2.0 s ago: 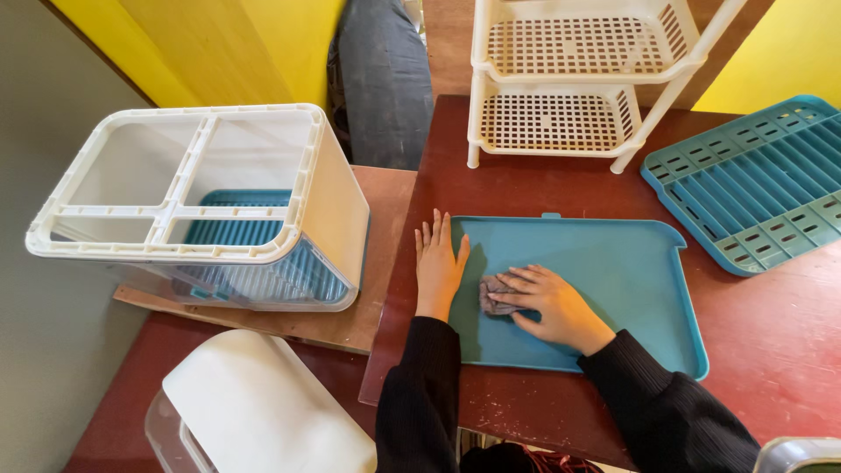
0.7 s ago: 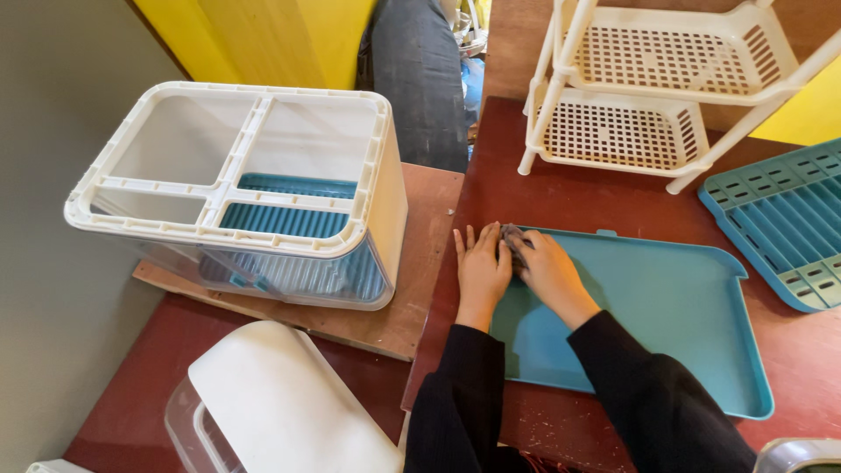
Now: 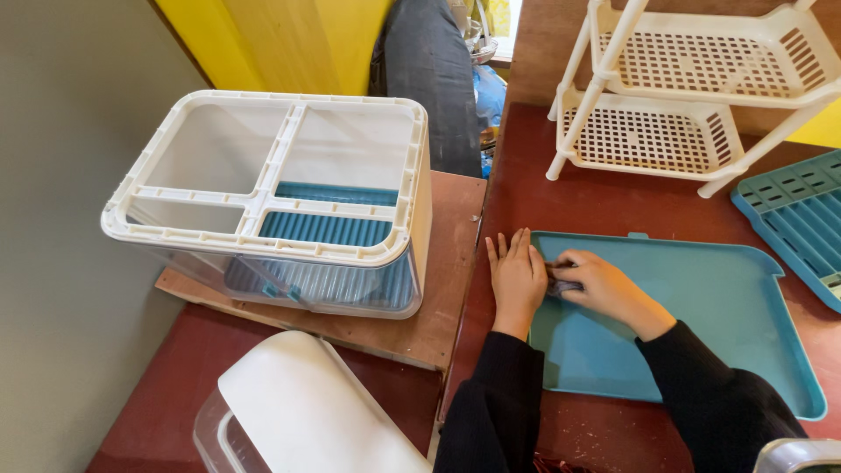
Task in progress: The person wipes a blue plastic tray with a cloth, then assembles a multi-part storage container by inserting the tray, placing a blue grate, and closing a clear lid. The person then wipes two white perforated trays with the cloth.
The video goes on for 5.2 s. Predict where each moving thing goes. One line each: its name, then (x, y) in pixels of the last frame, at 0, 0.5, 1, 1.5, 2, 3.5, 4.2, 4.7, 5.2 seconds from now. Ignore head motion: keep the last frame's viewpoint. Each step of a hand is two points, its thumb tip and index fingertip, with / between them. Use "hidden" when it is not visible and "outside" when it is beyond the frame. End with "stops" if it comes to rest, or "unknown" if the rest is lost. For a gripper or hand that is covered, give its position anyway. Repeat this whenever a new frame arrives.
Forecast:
gray-brown cloth: (561, 280) (611, 251) (744, 265) (601, 250) (558, 303) (615, 362) (551, 315) (557, 280) (562, 277)
right hand: (561, 291)/(547, 274) (613, 266)/(617, 241) (737, 278)/(764, 269) (596, 268)/(606, 248) (567, 315)/(546, 301) (651, 378)/(616, 351) (570, 334)/(539, 310) (545, 299)/(541, 286) (572, 292)/(556, 267)

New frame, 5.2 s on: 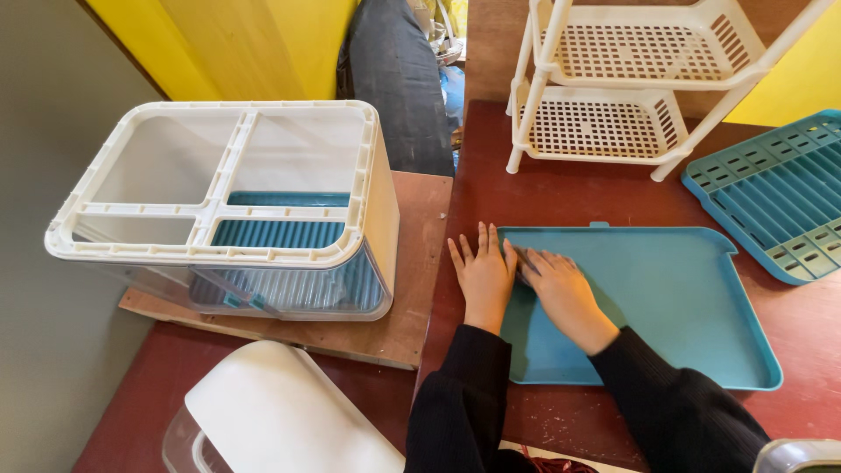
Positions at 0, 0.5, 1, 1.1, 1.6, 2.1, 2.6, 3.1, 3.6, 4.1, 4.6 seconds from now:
gray-brown cloth: (528, 267) (666, 284) (600, 338) (612, 324) (593, 340) (657, 295) (606, 335) (604, 319) (544, 273) (559, 304) (740, 245)
solid blue plastic tray: (627, 306) (623, 306) (625, 304) (625, 304) (638, 313) (643, 314) (641, 311) (644, 309) (632, 310) (623, 310) (624, 307)
left hand: (506, 243)/(488, 224) (501, 245)/(487, 224) (505, 254)/(498, 241) (507, 273)/(498, 252) (526, 314)/(517, 276) (521, 316)/(516, 281) (519, 314)/(518, 281) (521, 312)/(525, 282) (526, 307)/(512, 272) (514, 310)/(509, 281) (550, 393)/(547, 375)
right hand: (538, 281)/(522, 257) (689, 305)/(661, 270) (628, 350)/(589, 323) (639, 337)/(605, 309) (613, 354)/(585, 323) (674, 316)/(656, 283) (632, 345)/(597, 320) (627, 333)/(596, 307) (565, 287)/(541, 260) (581, 312)/(554, 283) (709, 261)/(720, 241)

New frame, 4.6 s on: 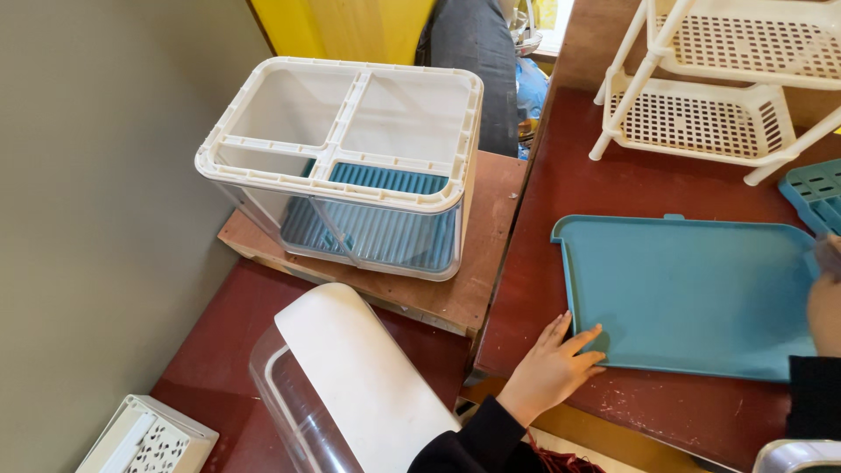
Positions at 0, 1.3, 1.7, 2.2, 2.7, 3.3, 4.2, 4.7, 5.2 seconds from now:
gray-brown cloth: (827, 256) outside stops
solid blue plastic tray: (691, 296) (663, 347) (650, 340) stops
white and clear domed lid: (352, 388) (352, 388) (352, 388) (366, 401) (347, 402) (359, 419) outside outside outside
left hand: (601, 372)/(599, 357) (507, 288)/(494, 273) (422, 287)/(414, 271) (309, 323)/(286, 307) (269, 337)/(241, 346) (219, 409)/(230, 397) outside outside/(316, 443) (417, 432)/(422, 378)
right hand: (787, 271)/(802, 251) (713, 301)/(711, 290) (674, 303)/(673, 276) outside/(438, 415) (447, 450)/(474, 382) (465, 398)/(442, 401) outside/(564, 452) outside outside

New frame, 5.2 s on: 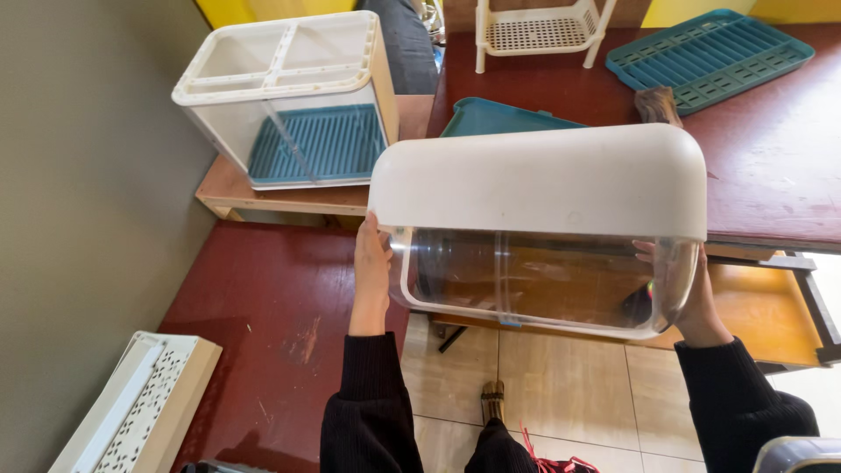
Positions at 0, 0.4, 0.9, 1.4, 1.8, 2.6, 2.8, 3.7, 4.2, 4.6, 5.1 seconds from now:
solid blue plastic tray: (513, 121) (513, 121) (513, 121) (513, 121) (528, 160) (469, 174) (457, 181) (386, 239) (434, 284) (470, 308) (377, 294)
white and clear domed lid: (536, 230) (617, 171) (622, 137) (632, 129) (629, 142) (628, 126) (631, 124) (636, 137) (608, 159) stops
left hand: (367, 215)/(373, 213) (449, 135)/(452, 137) (503, 93)/(491, 92) (438, 166)/(422, 159) (422, 173)/(416, 181) (360, 206)/(369, 213) (343, 213)/(353, 221) (245, 273)/(264, 272) (317, 216)/(333, 225) (357, 235)/(356, 240) (254, 404)/(318, 370)
right hand: (697, 237)/(658, 225) (756, 189)/(734, 176) (710, 184)/(725, 166) (574, 235)/(595, 190) (560, 225)/(550, 191) (571, 209)/(557, 172) (582, 205)/(563, 170) (599, 206)/(576, 178) (514, 219)/(510, 202) (506, 251)/(505, 266) (436, 271)/(439, 261)

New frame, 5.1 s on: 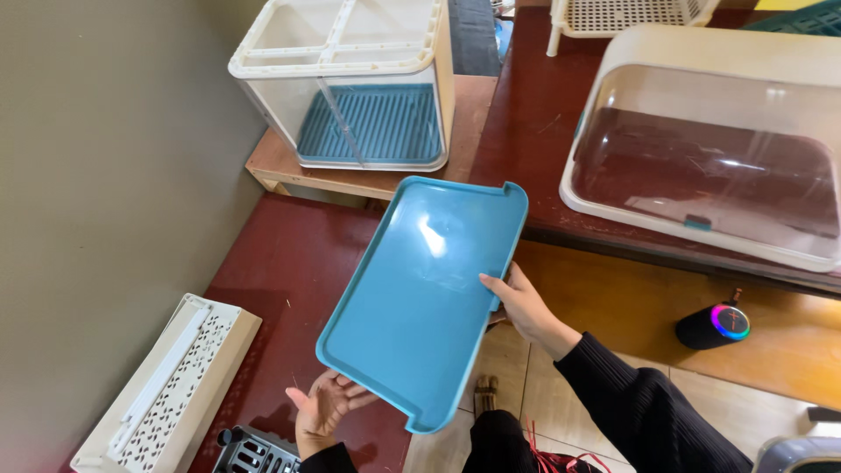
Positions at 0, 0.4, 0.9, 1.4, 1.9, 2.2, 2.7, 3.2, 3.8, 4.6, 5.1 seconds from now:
solid blue plastic tray: (424, 300) (353, 250) (336, 228) (362, 202) (352, 194) (352, 195) (351, 199) (342, 190) stops
left hand: (291, 381)/(353, 354) (301, 304)/(290, 287) (277, 260)/(272, 239) (298, 217)/(295, 207) (333, 232)/(311, 239) (335, 234)/(312, 239) (333, 236)/(313, 239) (322, 231)/(322, 239) (324, 230)/(317, 233) stops
right hand: (487, 273)/(489, 260) (420, 256)/(434, 243) (445, 239)/(441, 249) (462, 235)/(458, 242) (445, 222)/(441, 228) (445, 222)/(441, 227) (446, 222)/(443, 226) (409, 176)/(418, 133) (379, 110)/(389, 58) (367, 113)/(391, 63) (373, 113)/(397, 64)

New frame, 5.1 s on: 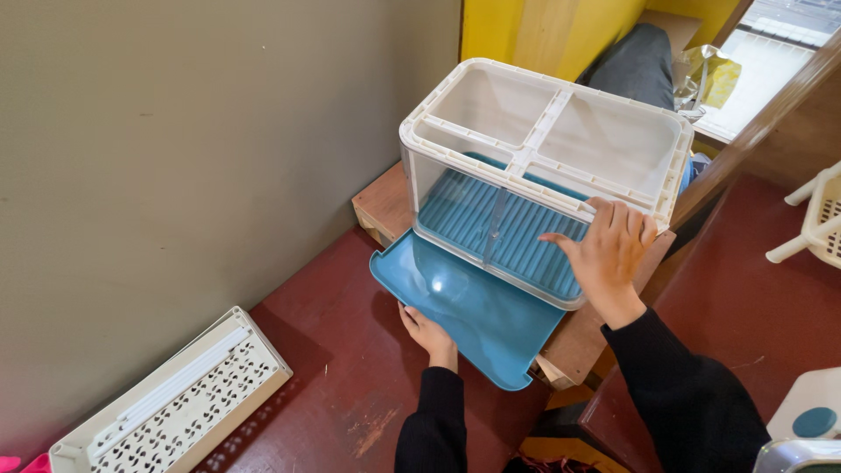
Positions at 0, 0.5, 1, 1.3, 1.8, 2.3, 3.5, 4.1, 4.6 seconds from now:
left hand: (408, 307)/(403, 297) (407, 304)/(410, 296) (419, 302)/(415, 299) (421, 300)/(418, 296) (422, 296)/(419, 291) (412, 301)/(406, 292) (420, 311)/(415, 304) (424, 308)/(421, 303) (427, 294)/(421, 292)
right hand: (538, 240)/(594, 205) (546, 236)/(587, 199) (585, 219)/(622, 213) (585, 203)/(622, 200) (597, 186)/(633, 183) (600, 179)/(633, 178) (576, 215)/(607, 212) (530, 226)/(582, 230) (535, 232)/(585, 238)

